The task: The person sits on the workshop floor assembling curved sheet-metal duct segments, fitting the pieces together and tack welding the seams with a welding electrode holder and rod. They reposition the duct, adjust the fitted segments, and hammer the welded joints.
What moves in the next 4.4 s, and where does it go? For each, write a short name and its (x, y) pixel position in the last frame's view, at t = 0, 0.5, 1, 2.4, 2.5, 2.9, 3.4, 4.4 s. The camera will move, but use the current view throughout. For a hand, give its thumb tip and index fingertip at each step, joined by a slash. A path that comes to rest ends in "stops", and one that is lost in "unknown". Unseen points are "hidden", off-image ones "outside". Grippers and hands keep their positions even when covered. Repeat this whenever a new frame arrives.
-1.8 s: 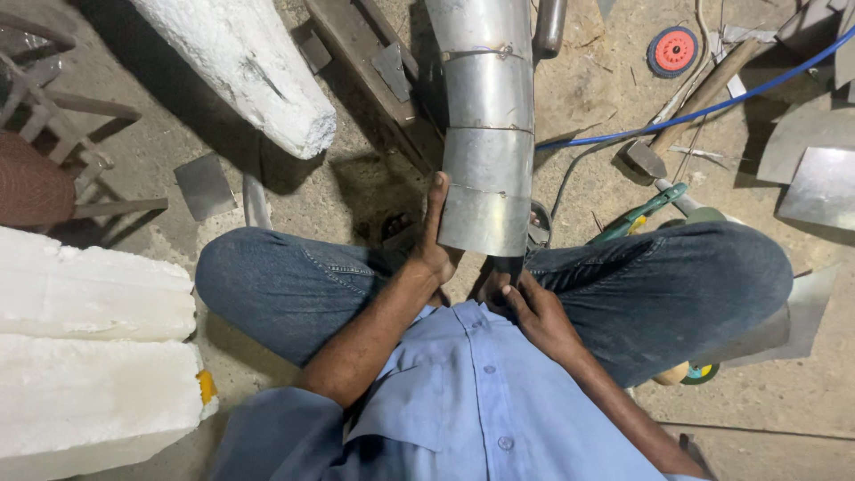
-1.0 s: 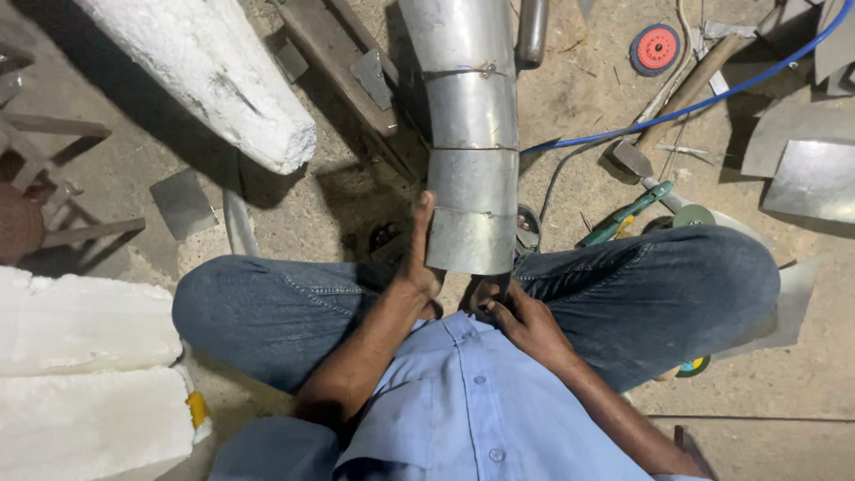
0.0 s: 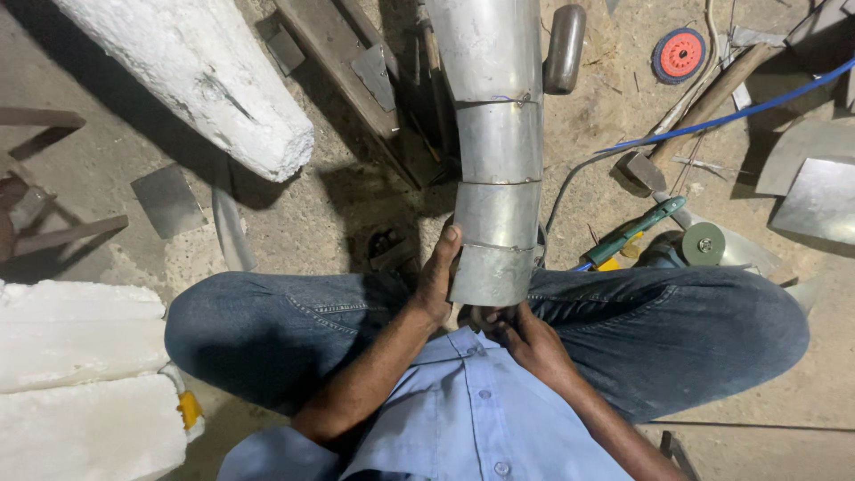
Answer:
segmented curved sheet-metal duct: (497, 150) (486, 148) (466, 147) (460, 130) (467, 131) (503, 139) (513, 139) (471, 147)
left hand: (447, 231)/(478, 219) (439, 230)/(477, 226) (418, 227)/(450, 218) (411, 214)/(427, 187) (412, 212)/(427, 182) (423, 137)/(493, 142) (428, 129)/(502, 161) (451, 222)/(466, 231)
right hand: (505, 328)/(506, 299) (500, 328)/(500, 296) (501, 328)/(511, 274) (479, 323)/(488, 278) (483, 318)/(492, 278) (546, 313)/(555, 260) (550, 318)/(552, 258) (483, 290)/(491, 285)

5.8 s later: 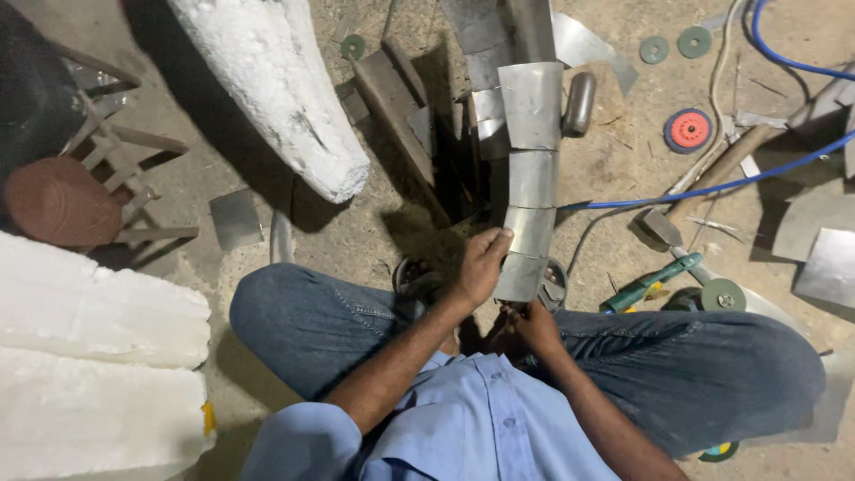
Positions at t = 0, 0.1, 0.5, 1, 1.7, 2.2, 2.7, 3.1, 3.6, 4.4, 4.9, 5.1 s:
segmented curved sheet-metal duct: (526, 134) (527, 131) (521, 141) (515, 162) (496, 155) (463, 142) (459, 151) (427, 126) (438, 128) (466, 178) (468, 196) (470, 194)
left hand: (507, 234)/(509, 257) (506, 233)/(507, 254) (497, 241)/(506, 251) (503, 242)/(504, 258) (484, 250)/(483, 263) (475, 223)/(474, 242) (472, 216)/(475, 232) (438, 186)/(449, 191) (456, 188)/(464, 199) (474, 234)/(472, 247) stops
right hand: (510, 309)/(512, 301) (509, 308)/(514, 299) (506, 311)/(515, 297) (504, 316)/(512, 308) (493, 313)/(500, 306) (514, 300)/(524, 287) (501, 273)/(505, 267) (489, 251)/(493, 240) (485, 258)/(492, 248) (510, 284)/(510, 273) (517, 286)/(530, 284) (522, 289)/(523, 286)

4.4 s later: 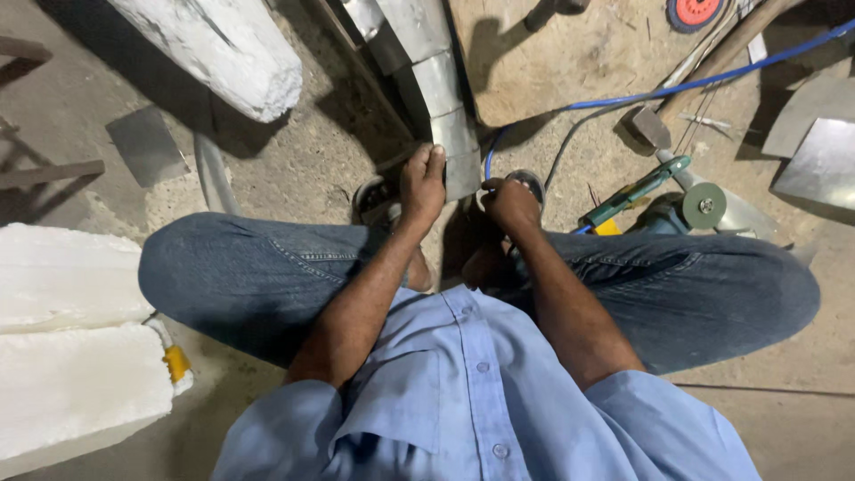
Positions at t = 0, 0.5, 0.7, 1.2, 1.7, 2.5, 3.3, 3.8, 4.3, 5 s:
segmented curved sheet-metal duct: (427, 73) (430, 98) (432, 96) (391, 8) outside outside outside outside (414, 51) (412, 74)
left hand: (440, 146)/(439, 161) (435, 149)/(434, 163) (435, 150)/(433, 162) (445, 149)/(443, 162) (449, 138)/(446, 153) (451, 141)/(445, 158) (453, 141)/(452, 151) (456, 145)/(454, 155) (446, 161)/(441, 171) (422, 154)/(414, 159)
right hand: (483, 199)/(482, 186) (491, 200)/(504, 196) (496, 203)/(497, 200) outside outside outside outside outside unknown

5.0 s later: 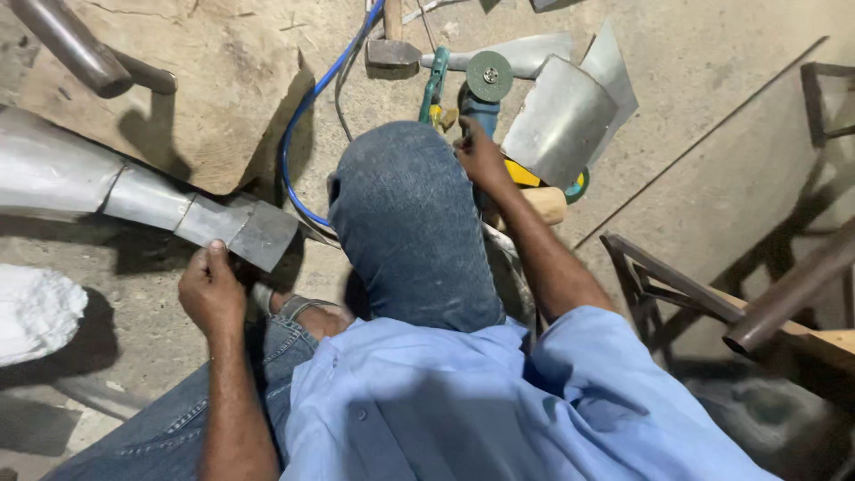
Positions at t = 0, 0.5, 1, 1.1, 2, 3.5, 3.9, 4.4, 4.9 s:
segmented curved sheet-metal duct: (134, 191) (164, 191) (181, 192) (181, 193) (203, 205) (206, 204) stops
green welding electrode holder with rod: (434, 88) (434, 88) (431, 94) (430, 95) (421, 109) (374, 147) stops
left hand: (218, 241)/(223, 248) (225, 229)/(239, 245) (224, 224)/(243, 238) (222, 224)/(242, 238) (221, 233)/(251, 243) (220, 232)/(236, 246) (224, 233)/(242, 247) stops
right hand: (450, 143)/(459, 115) (425, 155)/(430, 129) (489, 109)/(493, 47) unknown

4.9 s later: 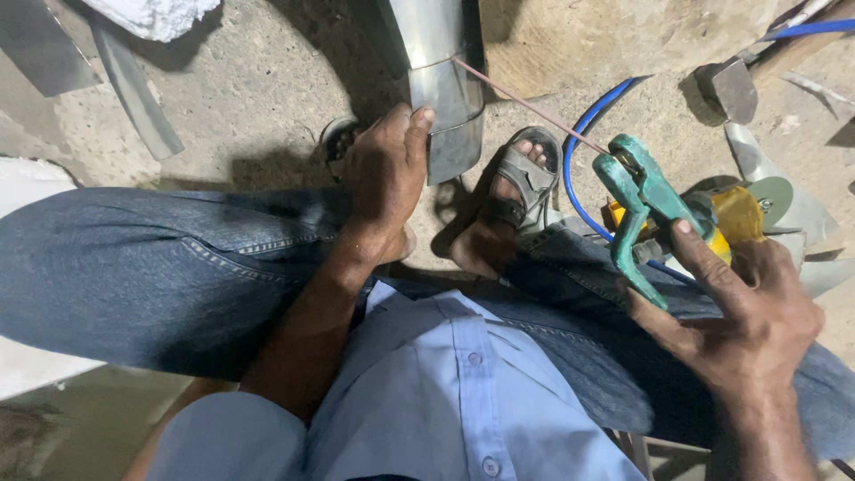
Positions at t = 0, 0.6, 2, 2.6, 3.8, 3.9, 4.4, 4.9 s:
segmented curved sheet-metal duct: (440, 69) (438, 71) (445, 78) (430, 79) (396, 69) (396, 69) (393, 77) (399, 76)
green welding electrode holder with rod: (651, 200) (652, 197) (668, 204) (640, 205) (599, 214) (599, 214) (597, 215) (663, 211)
left hand: (426, 114)/(420, 136) (426, 112)/(418, 132) (433, 114)/(423, 136) (413, 113)/(407, 135) (389, 109)/(378, 133) (390, 109)/(378, 132) (376, 112)/(366, 134) (387, 108)/(381, 122)
right hand: (645, 291)/(687, 226) (643, 289)/(686, 227) (658, 300)/(713, 243) (635, 301)/(680, 241) (596, 310)/(630, 255) (596, 312)/(628, 254) (596, 315)/(623, 249) (622, 316)/(679, 257)

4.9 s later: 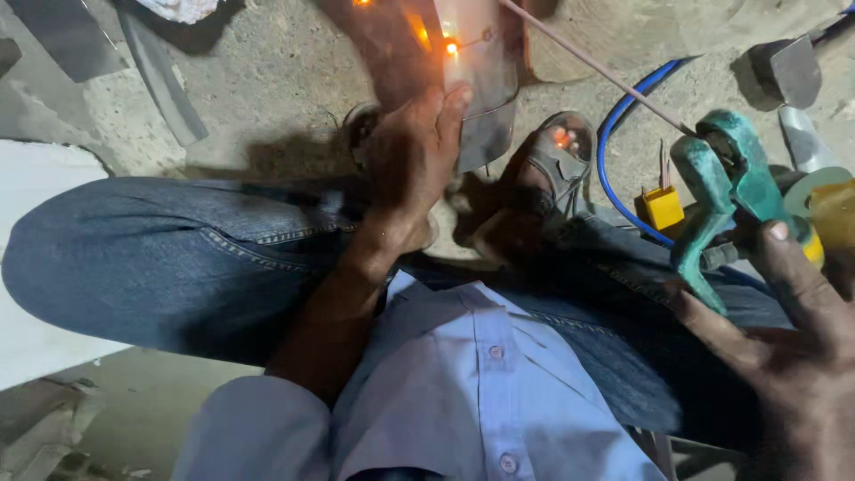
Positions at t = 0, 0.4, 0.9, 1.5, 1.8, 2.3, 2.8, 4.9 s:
segmented curved sheet-metal duct: (476, 64) (516, 52) (534, 55) (536, 55) (539, 57) (540, 57) (548, 67) (512, 43)
green welding electrode holder with rod: (735, 187) (774, 188) (738, 194) (744, 191) (748, 191) (739, 191) (827, 207) hidden
left hand: (464, 94)/(454, 108) (503, 86)/(488, 100) (520, 84)/(498, 112) (525, 86)/(499, 120) (529, 86)/(509, 106) (529, 90)/(507, 109) (540, 92)/(515, 115) (500, 122)/(480, 146)
right hand: (687, 286)/(750, 229) (734, 283)/(793, 238) (728, 297)/(790, 231) (733, 292)/(796, 232) (731, 292)/(798, 230) (733, 292)/(791, 230) (763, 311)/(820, 263) unknown

